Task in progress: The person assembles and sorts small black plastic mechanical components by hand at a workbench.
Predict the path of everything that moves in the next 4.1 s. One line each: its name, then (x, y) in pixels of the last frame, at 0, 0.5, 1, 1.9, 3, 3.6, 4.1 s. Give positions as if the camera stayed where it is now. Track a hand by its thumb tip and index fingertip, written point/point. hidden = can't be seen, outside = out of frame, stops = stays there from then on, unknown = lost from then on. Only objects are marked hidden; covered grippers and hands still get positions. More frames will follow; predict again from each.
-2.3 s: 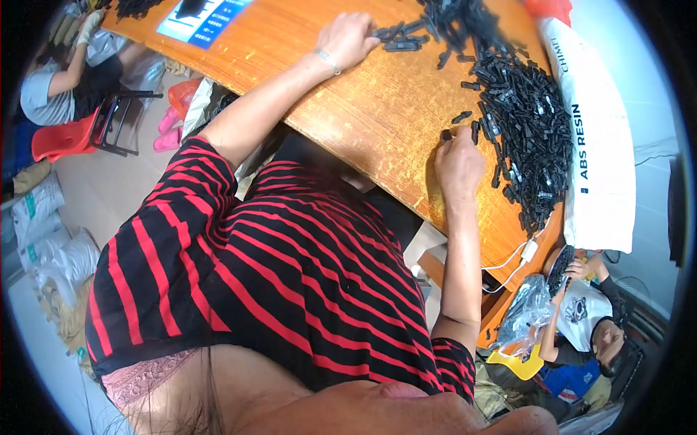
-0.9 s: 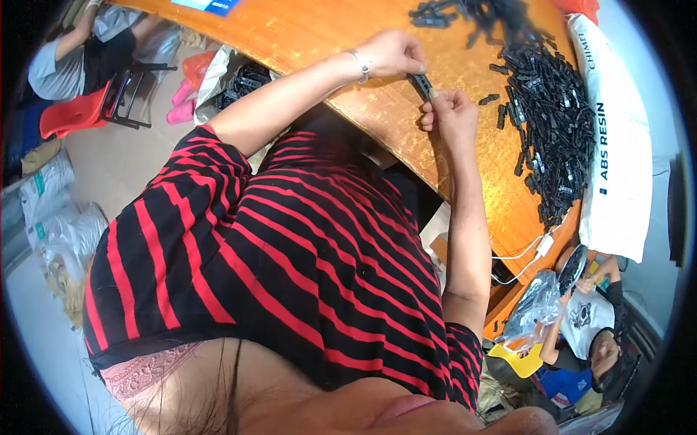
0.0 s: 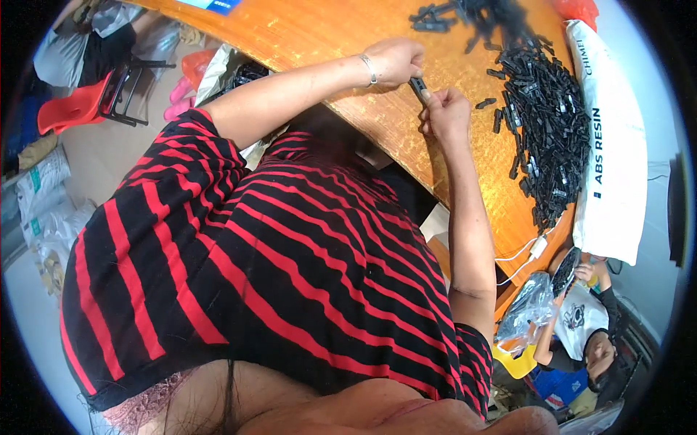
long black plastic piece: (419, 89) (310, 97) hidden hidden hidden hidden hidden
short black plastic clip: (423, 95) (313, 100) hidden hidden hidden hidden hidden
long black plastic piece: (430, 27) (430, 27) (429, 26) (438, 72) (418, 84) (417, 91) (394, 100)
short black plastic clip: (486, 103) (486, 103) (484, 95) (414, 88) (420, 90) (421, 96) (400, 105)
left hand: (420, 73)/(411, 67) (309, 82)/(307, 83) (410, 34)/(407, 24) (432, 67)/(438, 60) (415, 71)/(408, 67) (414, 75)/(405, 68) (390, 92)/(383, 97)
right hand: (424, 92)/(432, 102) (451, 108)/(455, 107) (479, 100)/(487, 101) (451, 78)/(447, 82) (427, 85)/(431, 95) (425, 90)/(431, 98) (403, 102)/(404, 111)

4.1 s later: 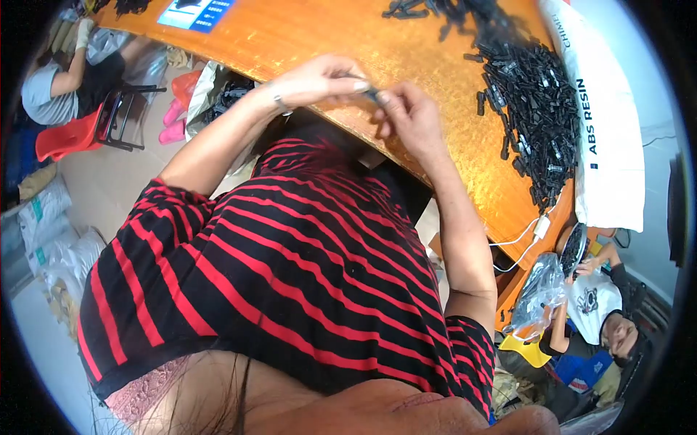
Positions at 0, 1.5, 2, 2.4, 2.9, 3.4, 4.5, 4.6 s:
long black plastic piece: hidden (403, 63) (390, 78) (394, 82) (397, 85) hidden hidden hidden
short black plastic clip: hidden (388, 78) (393, 83) (397, 85) (399, 89) hidden hidden hidden
left hand: (365, 87)/(361, 93) (393, 54)/(391, 54) (385, 66)/(379, 61) (387, 71)/(378, 64) (387, 75)/(379, 68) (242, 90)/(242, 84) (408, 37)/(408, 31) (408, 36)/(407, 31)
right hand: (381, 95)/(383, 104) (414, 64)/(415, 64) (402, 79)/(407, 85) (405, 85)/(414, 92) (403, 85)/(410, 93) (406, 99)/(409, 100) (402, 96)/(412, 88) (399, 95)/(410, 89)

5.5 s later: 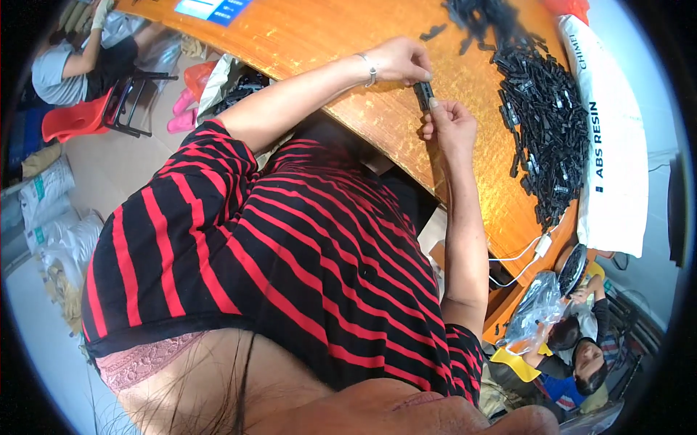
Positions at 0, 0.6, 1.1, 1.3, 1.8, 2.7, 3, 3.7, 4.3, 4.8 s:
long black plastic piece: (433, 33) (433, 33) (433, 33) (433, 33) (433, 33) (433, 33) (433, 33) (437, 42) (454, 79) (437, 91)
short black plastic clip: hidden hidden hidden hidden hidden (507, 113) (492, 107) (460, 93) (433, 92) (438, 98)
left hand: (431, 77)/(426, 75) (428, 82)/(422, 77) (430, 85)/(423, 80) (429, 83)/(423, 78) (429, 86)/(418, 78) (256, 72)/(256, 61) (361, 59)/(357, 52) (425, 41)/(417, 36) (438, 76)/(433, 75) (441, 79)/(435, 74)
right hand: (433, 99)/(433, 107) (432, 103)/(434, 111) (432, 103)/(433, 111) (432, 103)/(435, 111) (431, 103)/(437, 112) (505, 118)/(510, 115) (486, 111)/(492, 109) (455, 103)/(466, 104) (462, 86)/(468, 81) (447, 97)/(447, 103)

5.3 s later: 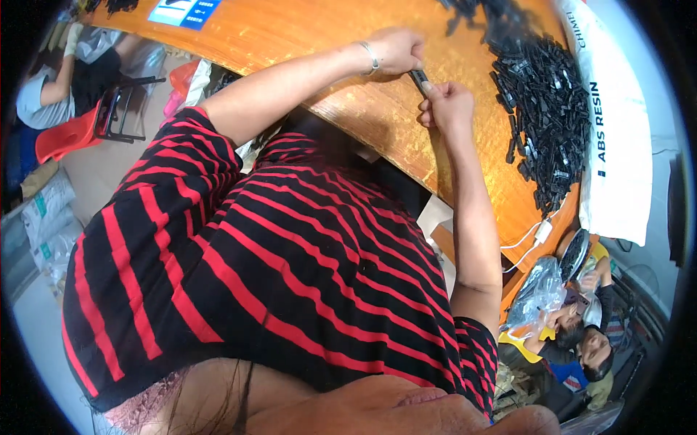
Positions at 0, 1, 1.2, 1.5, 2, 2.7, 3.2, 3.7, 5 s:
pile of long black plastic pieces: (488, 13) (488, 13) (488, 13) (488, 13) outside outside (447, 7) outside outside
left hand: (420, 65)/(413, 60) (254, 56)/(256, 48) outside outside outside outside (510, 18)/(507, 6) outside (577, 82)/(570, 71)
right hand: (426, 84)/(431, 93) (457, 116)/(462, 122) (465, 135)/(469, 136) (466, 155)/(471, 151) stops

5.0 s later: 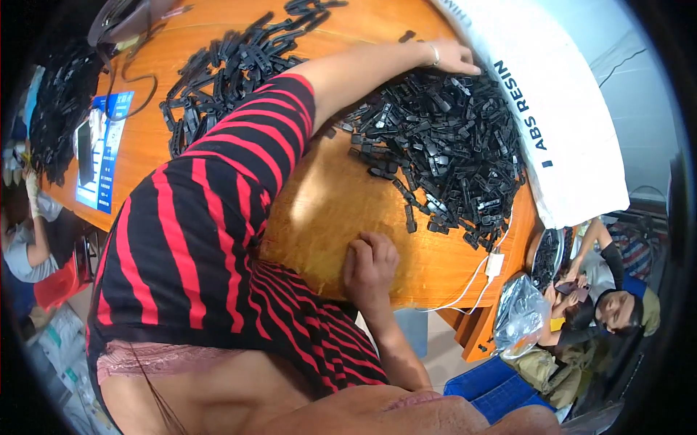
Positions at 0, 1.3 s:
left hand: (478, 75)/(469, 64) (373, 207)/(409, 181)

